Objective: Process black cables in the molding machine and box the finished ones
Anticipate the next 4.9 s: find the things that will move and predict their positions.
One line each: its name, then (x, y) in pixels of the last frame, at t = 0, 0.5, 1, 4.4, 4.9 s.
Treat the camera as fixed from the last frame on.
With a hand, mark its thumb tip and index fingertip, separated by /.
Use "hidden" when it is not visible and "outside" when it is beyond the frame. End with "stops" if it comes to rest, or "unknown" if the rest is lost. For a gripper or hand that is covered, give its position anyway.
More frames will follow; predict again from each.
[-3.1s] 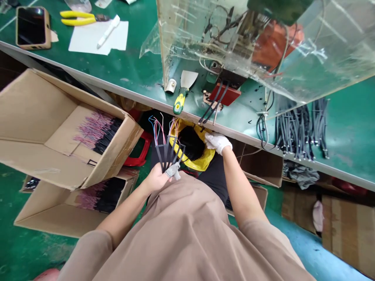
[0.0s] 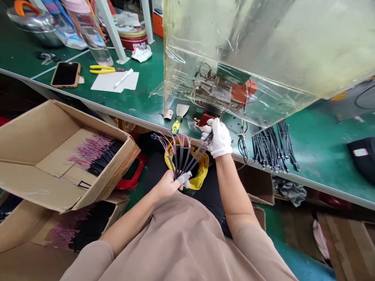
bunch of black cables with pink wires: (178, 158) (178, 175) (165, 164) hidden hidden
pair of black cables: (199, 153) (202, 175) (184, 159) hidden hidden
left hand: (191, 175)/(184, 189) (184, 196)/(176, 212) (179, 180)/(184, 179) (185, 175)/(195, 169) (188, 171)/(197, 167)
right hand: (217, 114)/(209, 123) (263, 121)/(249, 124) (216, 158)/(209, 153) (311, 150)/(310, 146) unknown

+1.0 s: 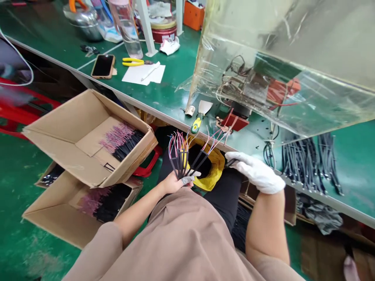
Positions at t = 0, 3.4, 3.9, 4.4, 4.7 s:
left hand: (194, 178)/(198, 178) (200, 175)/(212, 170) (205, 172)/(215, 169) (200, 139)/(203, 135) (202, 129)/(204, 121)
right hand: (238, 163)/(229, 156) (371, 172)/(369, 167) unknown

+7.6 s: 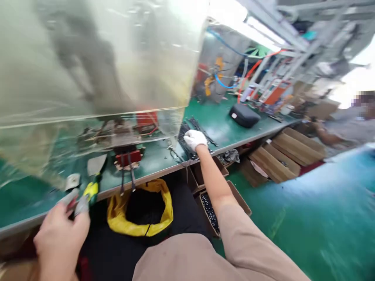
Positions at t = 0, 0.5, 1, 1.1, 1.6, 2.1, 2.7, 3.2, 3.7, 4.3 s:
pair of black cables: (127, 172) (127, 172) (128, 166) (128, 168) (131, 166) (79, 211) (3, 278) (15, 266) (50, 250) (141, 217)
pair of black cables: hidden hidden (192, 129) (192, 129) (193, 122) (155, 139) (139, 175) (140, 171) (136, 170) (130, 171)
right hand: (185, 138)/(185, 139) (192, 121)/(190, 124) (190, 120)/(191, 119) (190, 121)/(191, 121) (183, 135)/(186, 133) (153, 178)/(152, 174) (127, 162)/(123, 163) (128, 156)/(121, 156) (130, 161)/(121, 171) (134, 197)/(136, 202)

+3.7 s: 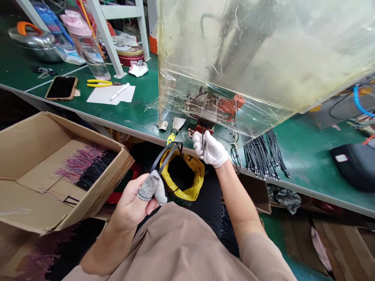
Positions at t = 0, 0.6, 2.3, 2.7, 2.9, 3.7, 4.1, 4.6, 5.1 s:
pair of black cables: (164, 156) (185, 178) (159, 145) (164, 134) (172, 119) (57, 181) (93, 161) stops
pair of black cables: (204, 143) (201, 141) (201, 141) (201, 141) (201, 140) (160, 156) (162, 151) stops
pair of black cables: hidden hidden hidden (271, 142) (289, 136) (218, 150) (203, 149) (203, 145) (202, 143)
left hand: (157, 183)/(158, 199) (178, 199)/(178, 207) (180, 171)/(177, 161) (191, 150)/(190, 144) (203, 145)/(197, 141) (149, 184)/(152, 202) (156, 173)/(157, 189) (155, 170)/(153, 189) (157, 174)/(155, 194)
right hand: (203, 133)/(195, 136) (185, 161)/(184, 165) (266, 148)/(265, 147) (270, 143)/(267, 146) (288, 137)/(285, 137) (210, 168)/(204, 166) (199, 149)/(198, 151) (202, 132)/(200, 130) (200, 131)/(199, 128)

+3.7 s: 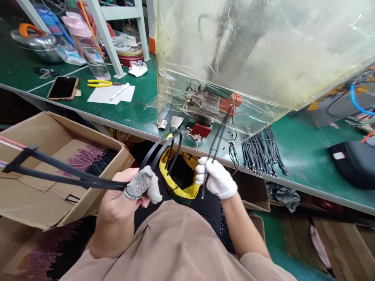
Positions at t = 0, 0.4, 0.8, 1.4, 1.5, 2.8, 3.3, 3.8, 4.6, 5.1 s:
pair of black cables: (62, 170) (95, 153) (99, 154) (97, 153) (98, 154) (159, 190) (119, 167) (140, 153) (184, 127) (172, 137)
pair of black cables: (158, 151) (160, 146) (159, 147) (158, 147) (159, 148) (184, 185) (149, 152) (156, 146) (189, 129) (183, 135)
pair of black cables: (216, 147) (201, 147) (201, 142) (200, 141) (201, 141) (197, 138) (197, 138) (197, 138) (200, 135) (196, 137)
pair of black cables: hidden hidden hidden hidden hidden hidden hidden hidden (287, 136) (281, 144)
left hand: (148, 177)/(151, 195) (154, 167)/(156, 183) (154, 164)/(152, 183) (156, 167)/(154, 187) (157, 168)/(153, 189) (174, 205)/(169, 225) (157, 176)/(162, 173) (173, 162)/(176, 159) (205, 141)/(200, 142) (197, 150)/(193, 165)
right hand: (208, 164)/(203, 163) (197, 146)/(197, 148) (201, 130)/(198, 128) (199, 129)/(198, 126) (198, 127)/(199, 126) (200, 152)/(196, 155) (204, 165)/(205, 166) (269, 146)/(268, 147) (294, 132)/(294, 131) (272, 141)/(270, 139)

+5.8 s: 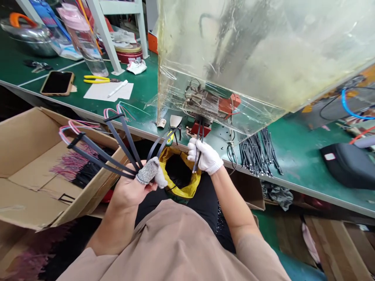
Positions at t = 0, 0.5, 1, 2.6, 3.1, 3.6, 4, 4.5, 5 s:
pair of black cables: (97, 155) (88, 157) (78, 164) (145, 195) (157, 133) (186, 132) (166, 153) (163, 176) (141, 191)
pair of black cables: (124, 140) (117, 141) (111, 147) (161, 191) (168, 131) (171, 142) (174, 151) (172, 174) hidden
pair of black cables: (161, 144) (152, 150) (153, 153) (178, 188) (172, 135) (177, 143) (180, 151) (183, 168) (163, 185)
pair of black cables: (199, 144) (197, 142) (198, 141) (197, 136) (197, 136) (198, 134) (194, 138) (197, 169) (175, 188)
left hand: (157, 166)/(154, 176) (152, 165)/(151, 177) (150, 172)/(150, 187) (168, 206)/(163, 224) (189, 144)/(182, 145) (199, 149)/(196, 157) (189, 164)/(185, 179) (191, 187)/(184, 205) (170, 207)/(165, 228)
right hand: (195, 141)/(195, 143) (196, 126)/(195, 125) (196, 126)/(194, 124) (200, 154)/(200, 157) (198, 158)/(196, 160) (199, 134)/(199, 139) (191, 137)/(190, 138) (215, 129)/(206, 132) (241, 133)/(235, 136)

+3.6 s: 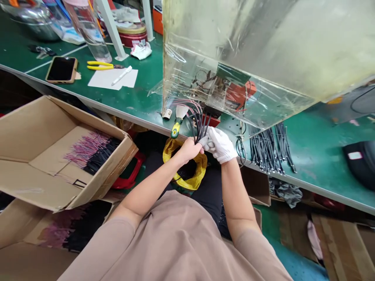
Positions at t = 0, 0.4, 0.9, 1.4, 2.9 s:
pair of black cables: (192, 123) (171, 146) (167, 168) (146, 182) (162, 175)
pair of black cables: (177, 133) (179, 143) (177, 167) hidden hidden
pair of black cables: (183, 135) (186, 143) (188, 161) (168, 177) hidden
pair of black cables: (206, 126) (201, 130) (203, 162) (180, 181) (181, 170)
left hand: (206, 142)/(202, 150) (195, 157)/(191, 173) (197, 182)/(188, 198) (174, 200)/(169, 219) (175, 190)/(172, 200)
right hand: (207, 126)/(206, 131) (198, 129)/(196, 130) (225, 121)/(214, 124) (255, 125)/(248, 129) unknown

